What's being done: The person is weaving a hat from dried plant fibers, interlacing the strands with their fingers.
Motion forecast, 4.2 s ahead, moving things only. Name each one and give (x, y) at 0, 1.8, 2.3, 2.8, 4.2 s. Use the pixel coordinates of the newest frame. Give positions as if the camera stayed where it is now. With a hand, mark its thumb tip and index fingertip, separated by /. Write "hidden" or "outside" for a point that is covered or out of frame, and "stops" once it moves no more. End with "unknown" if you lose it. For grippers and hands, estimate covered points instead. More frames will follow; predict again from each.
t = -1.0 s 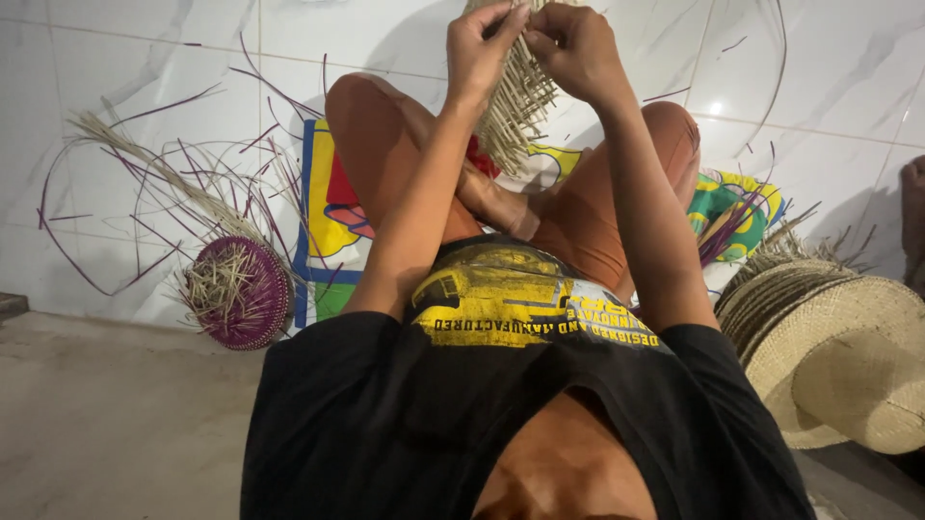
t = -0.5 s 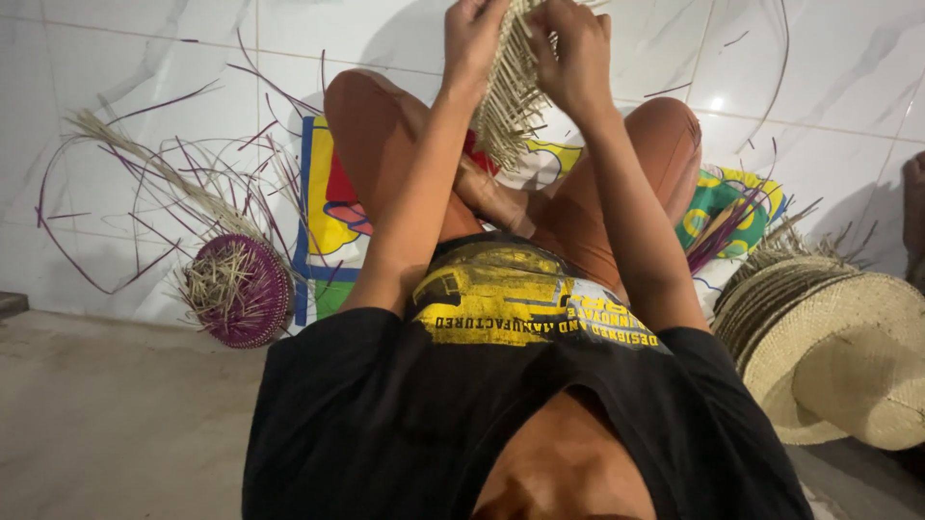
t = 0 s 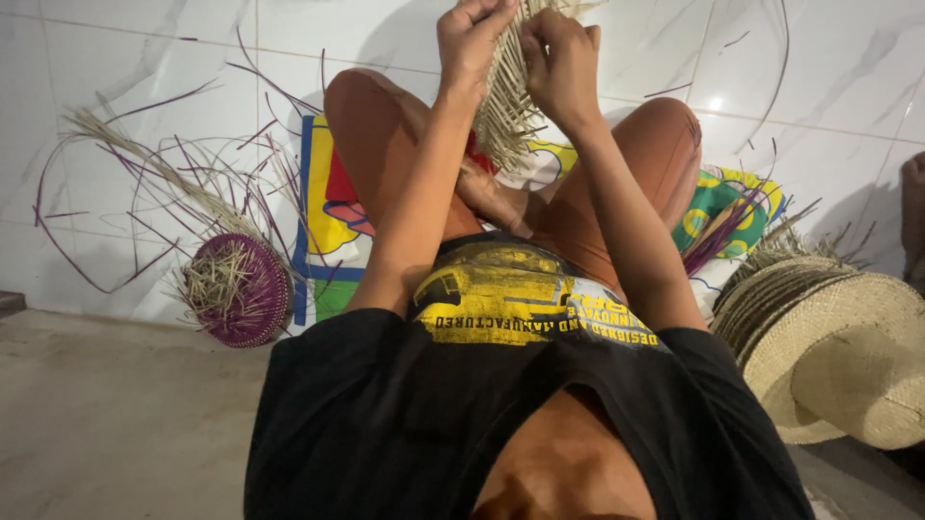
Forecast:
right hand: (534, 46)/(527, 44) (551, 35)/(557, 38) (522, 28)/(527, 29) (519, 30)/(528, 34) (535, 39)/(531, 34)

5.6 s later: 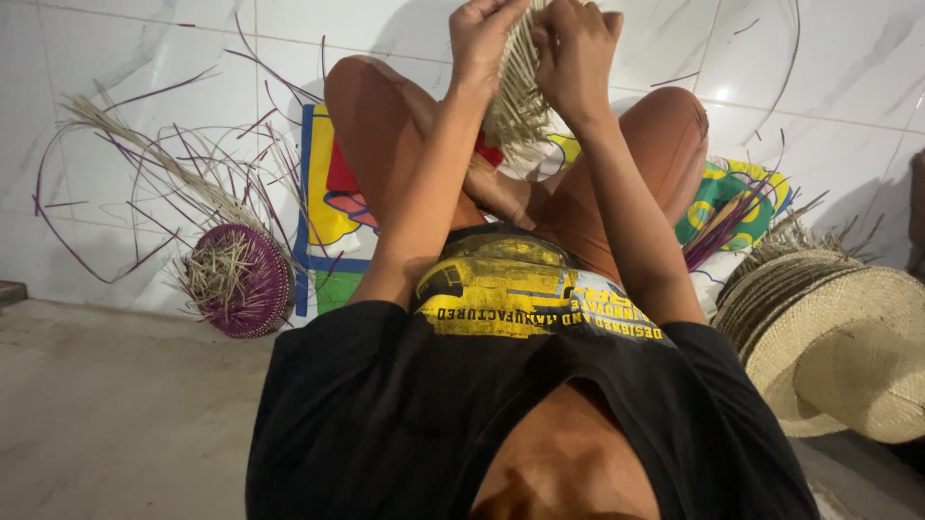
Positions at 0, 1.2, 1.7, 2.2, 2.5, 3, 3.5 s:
left hand: (519, 3)/outside outside/(531, 5) (522, 1)/outside outside/(518, 0) outside (516, 7)/outside (526, 3)/(529, 4)

